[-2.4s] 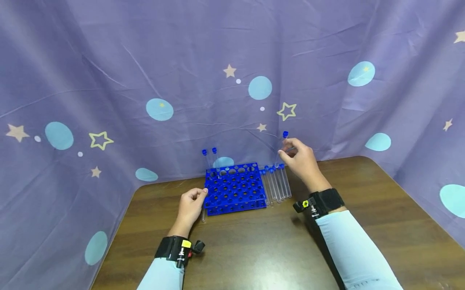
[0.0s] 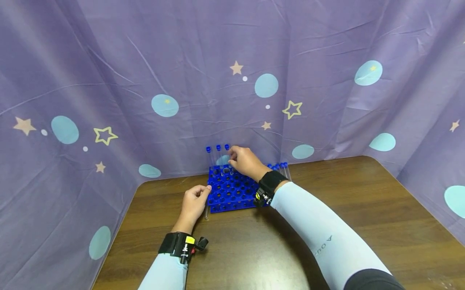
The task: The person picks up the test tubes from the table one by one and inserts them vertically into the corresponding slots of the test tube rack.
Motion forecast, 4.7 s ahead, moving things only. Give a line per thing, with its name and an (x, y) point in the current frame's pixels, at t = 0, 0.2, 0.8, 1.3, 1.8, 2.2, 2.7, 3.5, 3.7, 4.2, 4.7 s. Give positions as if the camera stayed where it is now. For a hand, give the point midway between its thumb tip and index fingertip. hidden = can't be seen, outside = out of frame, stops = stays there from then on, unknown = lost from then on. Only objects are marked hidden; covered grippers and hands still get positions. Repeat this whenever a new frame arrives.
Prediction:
right hand: (222, 158) (222, 159) (223, 159) (225, 159) (245, 157) (267, 156) (282, 160) (290, 168) (289, 169) (287, 171) (287, 173)

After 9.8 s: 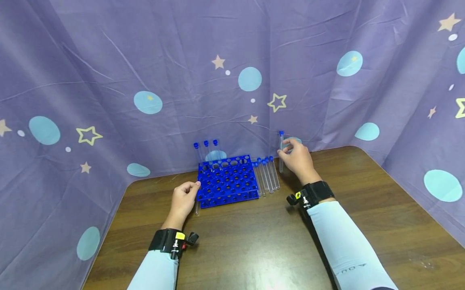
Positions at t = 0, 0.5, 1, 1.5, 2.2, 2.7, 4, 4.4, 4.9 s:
clear test tube with blue cap: (281, 152) (281, 150) (279, 146) (261, 145) (232, 140) (227, 145) (228, 155) stops
right hand: (276, 147) (276, 144) (273, 141) (255, 141) (226, 136) (221, 142) (222, 154) (222, 156) (226, 154)

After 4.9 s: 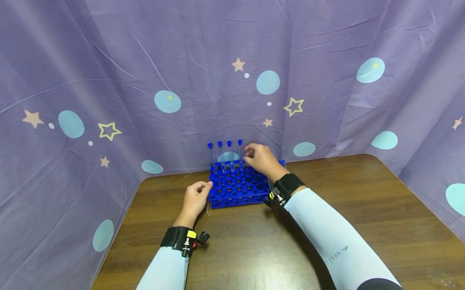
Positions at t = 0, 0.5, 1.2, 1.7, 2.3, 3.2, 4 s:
clear test tube with blue cap: (290, 176) (290, 176) (290, 176) (290, 176) (294, 177) (297, 177) (299, 177)
right hand: (239, 155) (257, 156) (283, 157) (288, 164) (282, 167) (283, 171) (283, 172)

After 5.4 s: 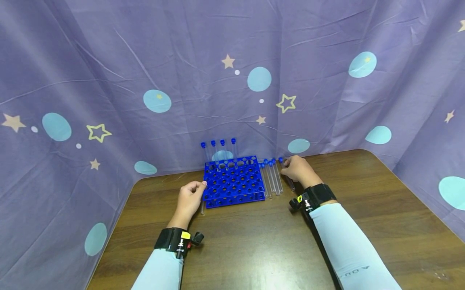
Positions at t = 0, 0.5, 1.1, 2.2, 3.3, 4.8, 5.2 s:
clear test tube with blue cap: (288, 175) (287, 171) (285, 167) (282, 155) (279, 148) (246, 142) (243, 148)
right hand: (278, 169) (278, 164) (278, 160) (277, 149) (275, 142) (240, 138) (238, 143)

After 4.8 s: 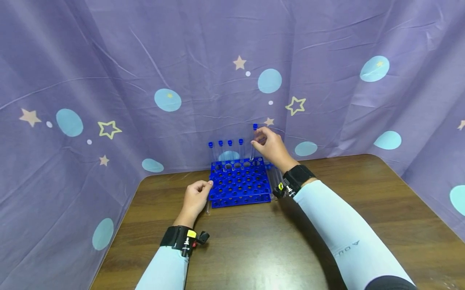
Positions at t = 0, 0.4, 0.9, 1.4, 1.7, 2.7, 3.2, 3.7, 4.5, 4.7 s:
clear test tube with blue cap: (254, 143) (251, 149) (251, 152) stops
right hand: (248, 139) (245, 144) (245, 148) (245, 151) (245, 152) (256, 154) (270, 156) (278, 162) (280, 170) (280, 170)

